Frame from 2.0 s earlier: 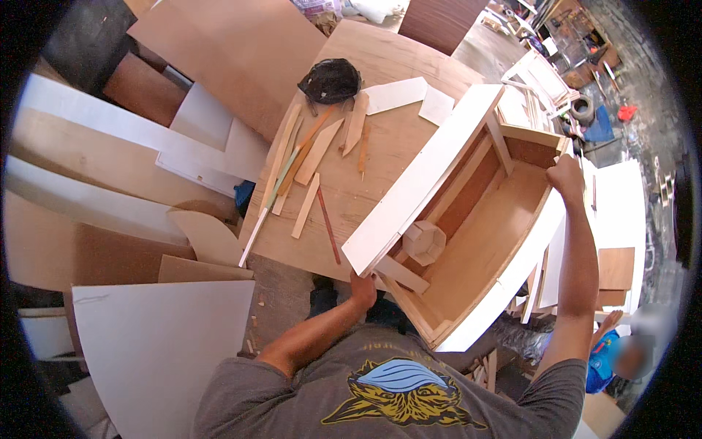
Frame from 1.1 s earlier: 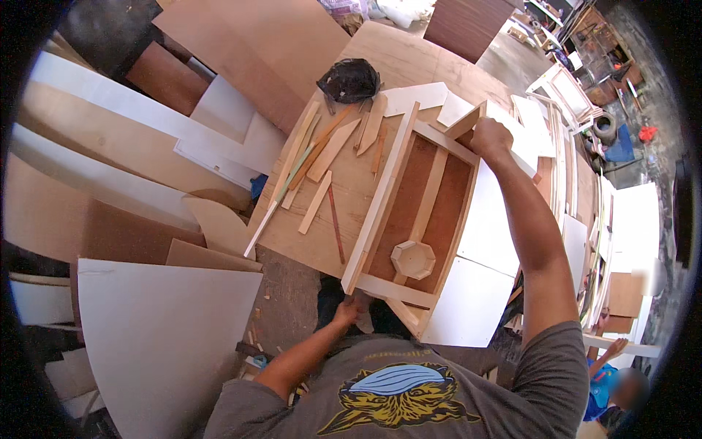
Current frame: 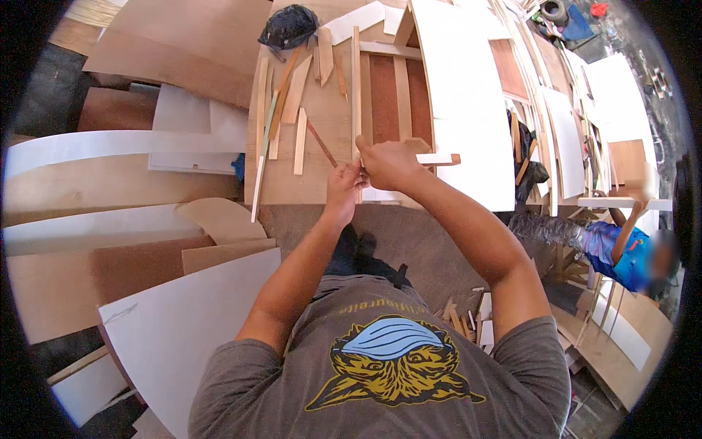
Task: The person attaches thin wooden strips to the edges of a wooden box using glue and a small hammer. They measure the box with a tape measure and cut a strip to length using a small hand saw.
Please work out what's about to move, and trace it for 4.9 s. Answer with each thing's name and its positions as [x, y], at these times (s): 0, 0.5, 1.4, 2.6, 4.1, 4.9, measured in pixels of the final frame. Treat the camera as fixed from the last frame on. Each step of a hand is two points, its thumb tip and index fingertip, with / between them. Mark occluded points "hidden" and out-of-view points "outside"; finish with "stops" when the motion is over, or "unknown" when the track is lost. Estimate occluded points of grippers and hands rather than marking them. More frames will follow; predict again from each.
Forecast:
white-faced wooden strip: [419, 160] [404, 184] [397, 193] [401, 193] [404, 203] [394, 197]
left hand: [356, 160]/[367, 164] [359, 179]/[364, 189] [364, 205]/[363, 191] [363, 206]/[362, 198] [363, 206]/[363, 199] [357, 204]/[360, 195]
right hand: [370, 173]/[366, 148] [414, 192]/[415, 179] [412, 194]/[412, 186] [430, 199]/[434, 197] [431, 209]/[434, 202] [403, 200]/[412, 203]

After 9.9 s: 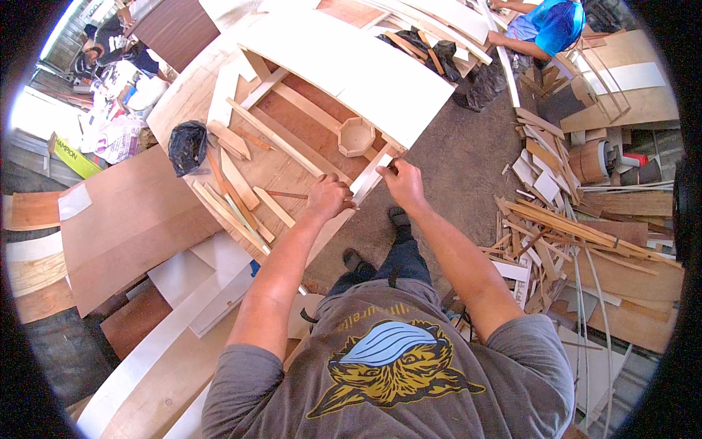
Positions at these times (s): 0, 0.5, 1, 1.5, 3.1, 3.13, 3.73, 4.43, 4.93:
white-faced wooden strip: [372, 177] [373, 176] [372, 177] [372, 176] [397, 121] [405, 110] [426, 53] [436, 43] [429, 26]
left hand: [351, 208]/[347, 197] [350, 208]/[346, 197] [351, 207]/[349, 197] [351, 207]/[348, 196] [372, 158]/[373, 164] [374, 154]/[374, 159] [386, 134]/[379, 134] [424, 86]/[412, 79] [418, 60]/[406, 51]
right hand: [378, 168]/[389, 169] [378, 169]/[387, 167] [377, 168]/[389, 170] [376, 169]/[388, 170] [389, 127]/[385, 116] [393, 117]/[390, 108] [417, 58]/[402, 74] [421, 48]/[412, 64] [404, 38]/[401, 54]

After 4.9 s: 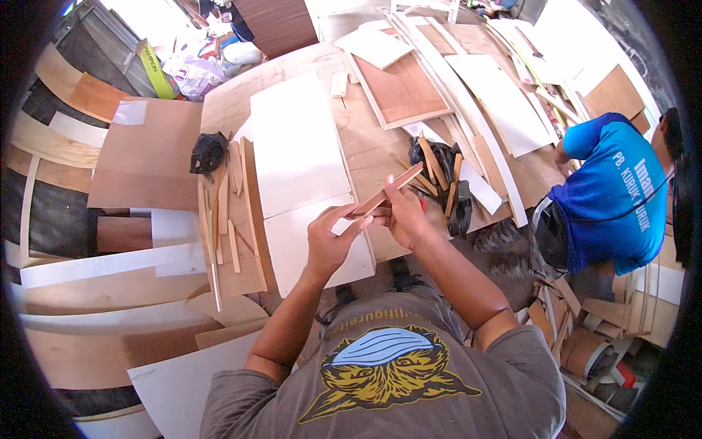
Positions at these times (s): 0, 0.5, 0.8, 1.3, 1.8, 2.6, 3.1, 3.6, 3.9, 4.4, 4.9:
white-faced wooden strip: [378, 199] [380, 186] [379, 188] [386, 187] [392, 173] [383, 226] hidden hidden hidden hidden hidden
plain brown wooden stick: [417, 179] [417, 179] [417, 179] [417, 179] [414, 170] [354, 198] [248, 275] [211, 309] [253, 295] [269, 288] [265, 288]
left hand: [363, 222]/[358, 205] [354, 206]/[351, 202] [361, 207]/[356, 202] [374, 208]/[373, 200] [392, 199]/[389, 196] [323, 173]/[315, 161] [240, 234]/[246, 232] [227, 274]/[239, 267] [233, 290]/[243, 285] [282, 280]/[290, 279] [289, 291]/[283, 275]
right hand: [387, 178]/[377, 192] [407, 176]/[402, 186] [418, 197]/[431, 184] [424, 188]/[433, 173] [422, 188]/[428, 185] [392, 195]/[385, 213] [293, 296]/[282, 258] [239, 304]/[228, 287] [252, 298]/[241, 283] [300, 283]/[299, 276] [303, 281]/[301, 275]

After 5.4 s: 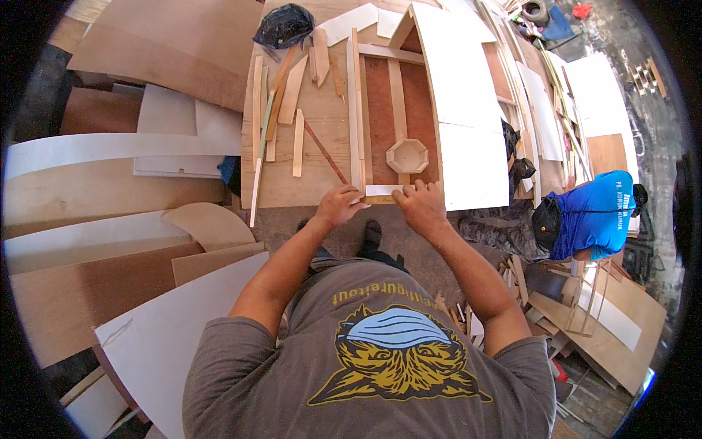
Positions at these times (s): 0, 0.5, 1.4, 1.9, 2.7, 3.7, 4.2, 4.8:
plain brown wooden stick: [386, 200] [385, 200] [377, 175] [346, 173] [241, 213] [433, 292] [446, 335] [435, 328]
red hacksaw blade: [326, 153] [326, 153] [326, 153] [326, 153] [321, 150] [418, 286] [463, 319] [452, 315]
left hand: [366, 206]/[362, 196] [365, 207]/[360, 197] [354, 180]/[354, 164] [328, 181]/[325, 160] [228, 200]/[245, 188] [433, 304]/[433, 293] [445, 346]/[440, 336] [432, 339]/[428, 329]
right hand: [406, 202]/[400, 193] [405, 204]/[399, 194] [398, 190]/[397, 178] [367, 179]/[369, 173] [322, 172]/[335, 168] [447, 309]/[452, 311] [459, 342]/[457, 344] [455, 336]/[454, 340]

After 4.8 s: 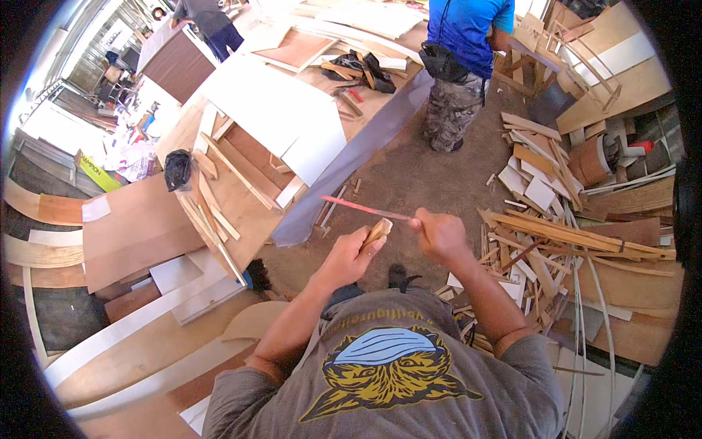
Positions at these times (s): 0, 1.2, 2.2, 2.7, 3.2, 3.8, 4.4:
plain brown wooden stick: [376, 233] [363, 224] [347, 224] [331, 226] [313, 230] [299, 229] [293, 226]
red hacksaw blade: [367, 209] [374, 193] [327, 217] [327, 203] [320, 206] [303, 208] [280, 224]
left hand: [381, 243]/[376, 239] [369, 231]/[364, 231] [354, 231]/[350, 230] [337, 231]/[334, 233] [319, 234]/[317, 236] [302, 233]/[302, 233] [296, 231]/[299, 229]
right hand: [410, 221]/[422, 226] [401, 211]/[412, 215] [374, 221]/[384, 220] [356, 213]/[370, 215] [348, 213]/[362, 212] [328, 212]/[343, 212] [311, 219]/[327, 219]

